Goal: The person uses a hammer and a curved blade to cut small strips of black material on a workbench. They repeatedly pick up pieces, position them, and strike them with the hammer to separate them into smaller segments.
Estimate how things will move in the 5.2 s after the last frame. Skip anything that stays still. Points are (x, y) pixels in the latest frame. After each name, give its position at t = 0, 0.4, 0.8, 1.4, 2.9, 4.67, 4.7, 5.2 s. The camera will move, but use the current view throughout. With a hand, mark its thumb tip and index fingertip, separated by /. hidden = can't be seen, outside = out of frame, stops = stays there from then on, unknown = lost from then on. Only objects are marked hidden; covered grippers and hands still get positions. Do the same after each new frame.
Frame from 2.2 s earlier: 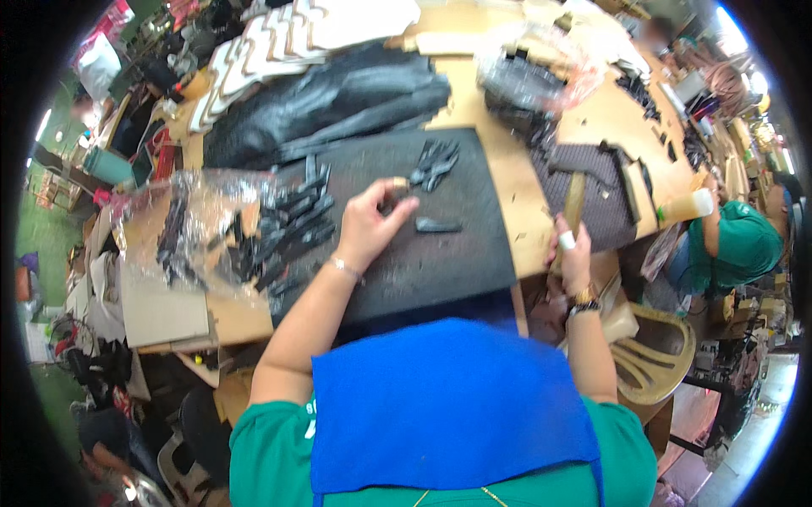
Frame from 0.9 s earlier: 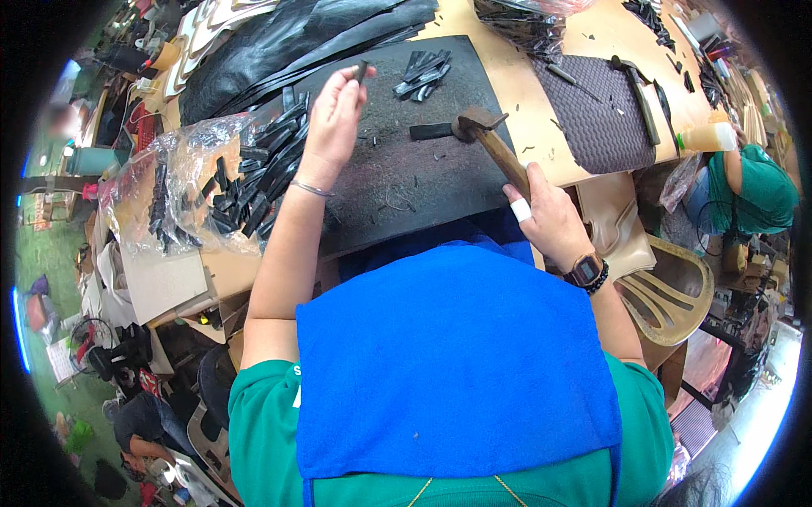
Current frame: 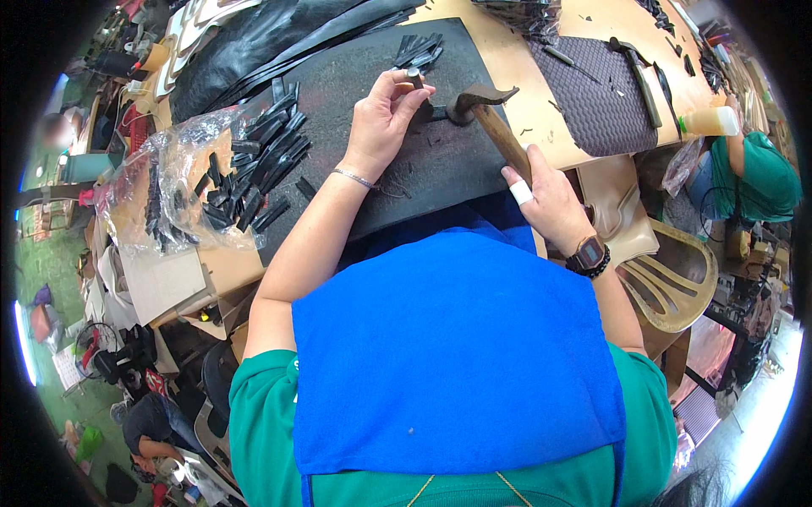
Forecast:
wooden-handled hammer: (500, 134) (500, 132) (502, 132) (507, 126) (519, 82) (476, 124) (477, 120) (514, 116)
metal punch blade: (419, 89) (396, 83) (417, 90) (420, 85) (433, 83) hidden hidden (283, 209)
small black leather strip: (430, 114) (430, 114) (430, 114) (430, 114) (430, 114) (426, 117) (430, 112) (438, 79)
left hand: (422, 93)/(419, 81) (406, 82)/(398, 80) (430, 93)/(414, 87) (429, 93)/(416, 85) (435, 96)/(427, 80) (200, 78)/(204, 91) (195, 78)/(199, 95) (297, 211)/(283, 201)
right hand: (508, 173)/(526, 160) (509, 171)/(527, 161) (509, 171)/(527, 162) (515, 166)/(531, 162) (524, 134)/(542, 127) (493, 157)/(497, 158) (492, 154)/(498, 157) (521, 153)/(537, 152)

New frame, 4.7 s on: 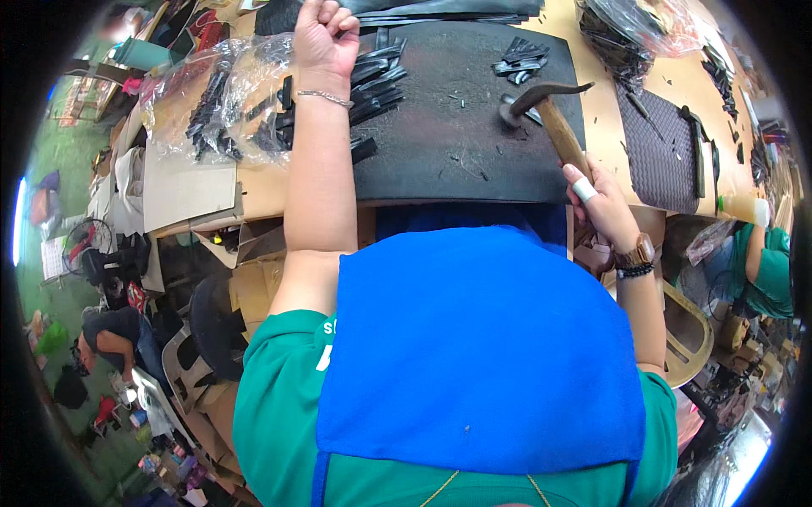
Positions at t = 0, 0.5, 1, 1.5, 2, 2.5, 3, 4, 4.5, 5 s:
wooden-handled hammer: (558, 133) (588, 141) (586, 72) (539, 53) (540, 51) (578, 152) (526, 190) (578, 179) (580, 181) (703, 125)
metal punch blade: hidden (346, 151) (521, 78) (535, 81) (514, 148) (410, 116) (473, 103) (505, 90) (507, 96) (512, 98)
small black leather strip: (524, 110) (539, 86) stops
small black leather strip: (362, 147) (355, 152) (381, 141) (408, 130) (436, 121) (441, 116) (505, 116) (520, 122) stops
left hand: outside/(305, 10) (360, 157)/(348, 143) (532, 98)/(521, 81) (534, 90)/(522, 82) (524, 174)/(503, 157) (422, 119)/(411, 110) (483, 114)/(472, 101) (507, 93)/(502, 86) (510, 100)/(507, 89) (512, 111)/(508, 93)
right hand: (563, 167)/(564, 172) (586, 175)/(597, 180) (572, 103)/(583, 91) (546, 87)/(555, 70) (544, 82)/(557, 67) (580, 179)/(596, 165) (537, 228)/(542, 197) (574, 213)/(589, 206) (574, 213)/(591, 209) (663, 159)/(664, 136)

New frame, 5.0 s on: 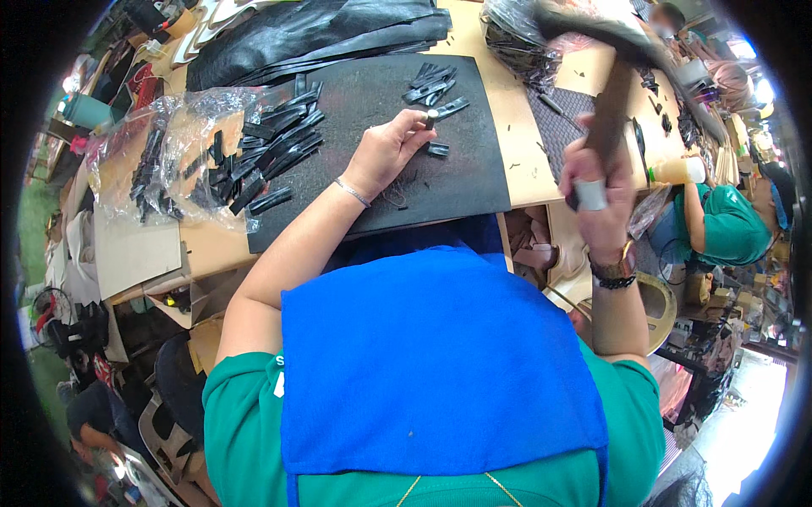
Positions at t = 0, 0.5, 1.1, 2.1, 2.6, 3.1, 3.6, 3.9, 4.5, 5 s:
wooden-handled hammer: (612, 108) (494, 139) (485, 182) (492, 139) (580, 170) (558, 153) (560, 151) (556, 149) stops
metal punch blade: (429, 124) (429, 130) (403, 116) (442, 175) (403, 103) (367, 114) (330, 127) (347, 105) (392, 122) (448, 141)
small black leather strip: (434, 150) (434, 150) (434, 150) (467, 173) (436, 101) stops
bunch of black leather strips: (287, 129) (287, 129) (287, 129) (287, 129) (287, 129) (287, 129) (339, 121) (360, 106) (354, 103) (357, 119)
small black leather strip: hidden hidden hidden hidden hidden hidden hidden hidden (406, 124) (451, 149)
left hand: (430, 137)/(425, 120) (434, 140)/(428, 126) (408, 120)/(405, 111) (447, 183)/(452, 164) (420, 113)/(403, 99) (361, 150)/(346, 131) (342, 135)/(329, 116) (362, 112)/(347, 100) (399, 128)/(399, 112) (454, 153)/(445, 136)
right hand: (576, 150)/(575, 128) (519, 171)/(529, 144) (485, 213)/(496, 202) (468, 188)/(477, 160) (553, 194)/(559, 183) (544, 183)/(545, 175) (545, 174)/(545, 170) (542, 174)/(543, 171) stops

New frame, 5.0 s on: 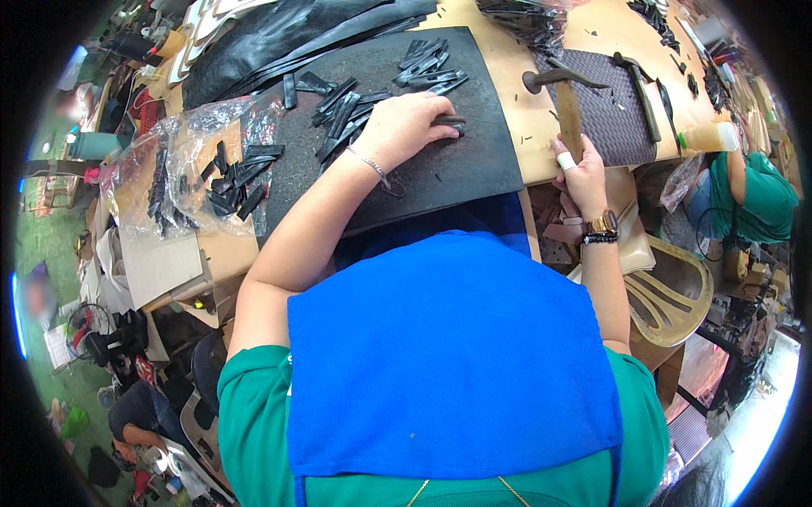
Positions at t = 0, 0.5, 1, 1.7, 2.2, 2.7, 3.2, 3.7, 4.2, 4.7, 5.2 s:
wooden-handled hammer: (568, 115) (570, 118) (571, 117) (555, 115) (637, 24) (506, 108) (509, 149) (515, 119) (537, 115) (489, 184) (517, 179)
metal punch blade: (448, 120) (421, 105) (429, 109) (438, 109) (444, 106) (447, 114) (399, 101) (439, 135) (436, 100) (389, 100) (406, 87)
small black leather strip: (449, 129) (441, 136) (441, 136) (441, 136) (441, 136) (441, 136) (441, 136) (464, 135) (443, 102) (433, 82) (433, 82)
small black leather strip: hidden hidden hidden hidden hidden hidden hidden (386, 113) (385, 112) (385, 111) (436, 127)
left hand: (455, 132)/(444, 115) (428, 107)/(423, 98) (435, 117)/(428, 105) (445, 123)/(436, 108) (448, 124)/(437, 112) (454, 127)/(440, 117) (410, 105)/(407, 102) (451, 148)/(451, 143) (444, 116)/(436, 100) (392, 111)/(382, 102) (407, 96)/(406, 88)
right hand: (554, 142)/(557, 140) (555, 142)/(557, 141) (556, 142)/(558, 141) (551, 144)/(554, 137) (617, 83)/(592, 50) (526, 154)/(533, 125) (512, 184)/(529, 179) (479, 166)/(499, 147) (507, 152)/(524, 140) (496, 214)/(509, 190) (525, 214)/(535, 197)

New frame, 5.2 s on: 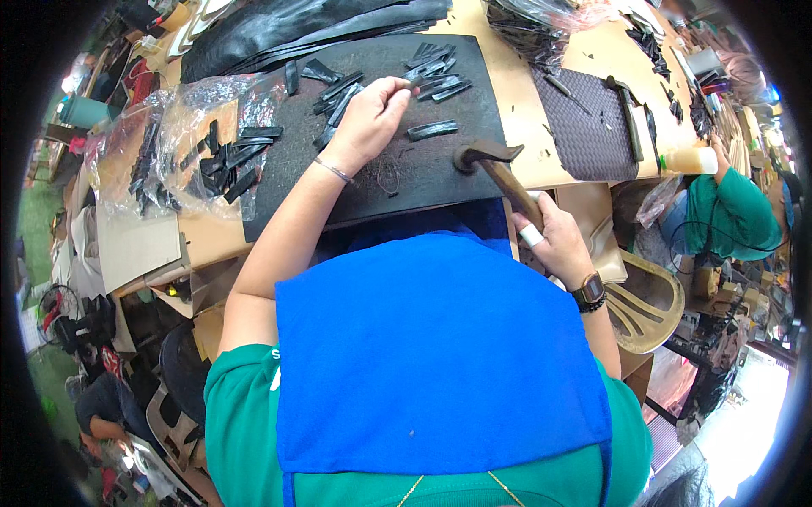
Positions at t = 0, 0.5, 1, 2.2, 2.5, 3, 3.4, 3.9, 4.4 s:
wooden-handled hammer: (507, 185) (512, 187) (513, 187) (492, 153) (498, 152) (507, 164) (506, 165) (510, 163) (519, 167)
metal punch blade: (412, 86) (428, 102) (432, 102) (416, 100) (410, 126) (362, 86) (387, 67) (449, 109) (420, 116)
small black leather strip: (433, 129) (433, 129) (433, 129) (433, 129) (428, 130) (439, 88) (439, 88) hidden hidden
small black leather strip: hidden hidden hidden hidden hidden hidden (406, 94) (439, 145) (443, 125)
left hand: (413, 95)/(411, 88) (431, 110)/(427, 100) (437, 114)/(431, 101) (422, 97)/(420, 93) (422, 136)/(410, 123) (372, 95)/(358, 83) (403, 75)/(385, 64) (462, 129)/(450, 115) (434, 121)/(432, 103)
right hand: (513, 219)/(523, 204) (512, 221)/(524, 208) (512, 219)/(524, 210) (497, 188)/(513, 177) (498, 186)/(509, 176) (502, 200)/(508, 188) (500, 200)/(510, 195) (506, 197)/(514, 191) (516, 203)/(520, 197)

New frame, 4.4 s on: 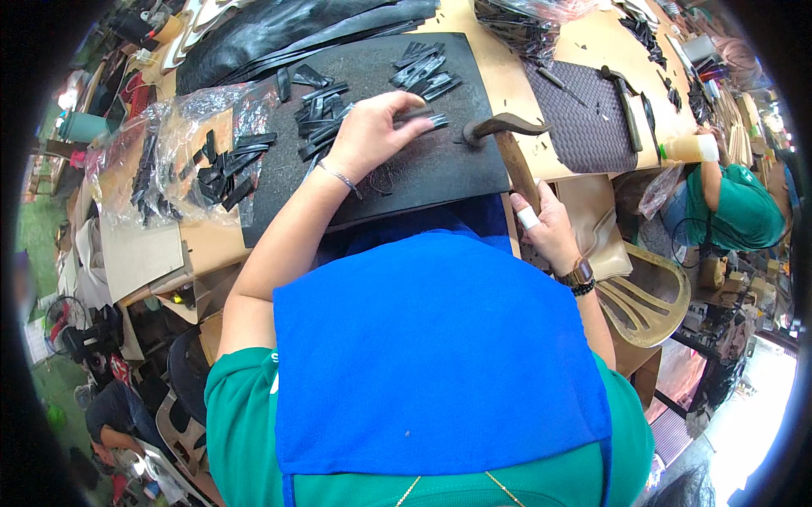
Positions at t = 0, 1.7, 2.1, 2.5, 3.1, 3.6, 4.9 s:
wooden-handled hammer: (515, 162) (491, 101) (500, 99) (487, 140) (511, 150) stops
metal punch blade: (411, 115) (426, 107) (431, 108) (395, 94) (396, 101) (403, 89) (420, 96)
small black leather strip: (428, 124) (411, 128) (411, 128) (411, 128) (411, 128) (411, 128) hidden
left hand: (426, 120)/(422, 102) (433, 122)/(429, 106) (433, 121)/(426, 108) (401, 103)/(396, 99) (408, 111)/(396, 92) (407, 99)/(408, 93) (428, 109)/(419, 95)
right hand: (512, 198)/(518, 192) (507, 137)/(514, 113) (507, 146)/(522, 132) (488, 174)/(503, 163) (503, 184)/(513, 179) (508, 187)/(521, 181) (509, 186)/(522, 181)

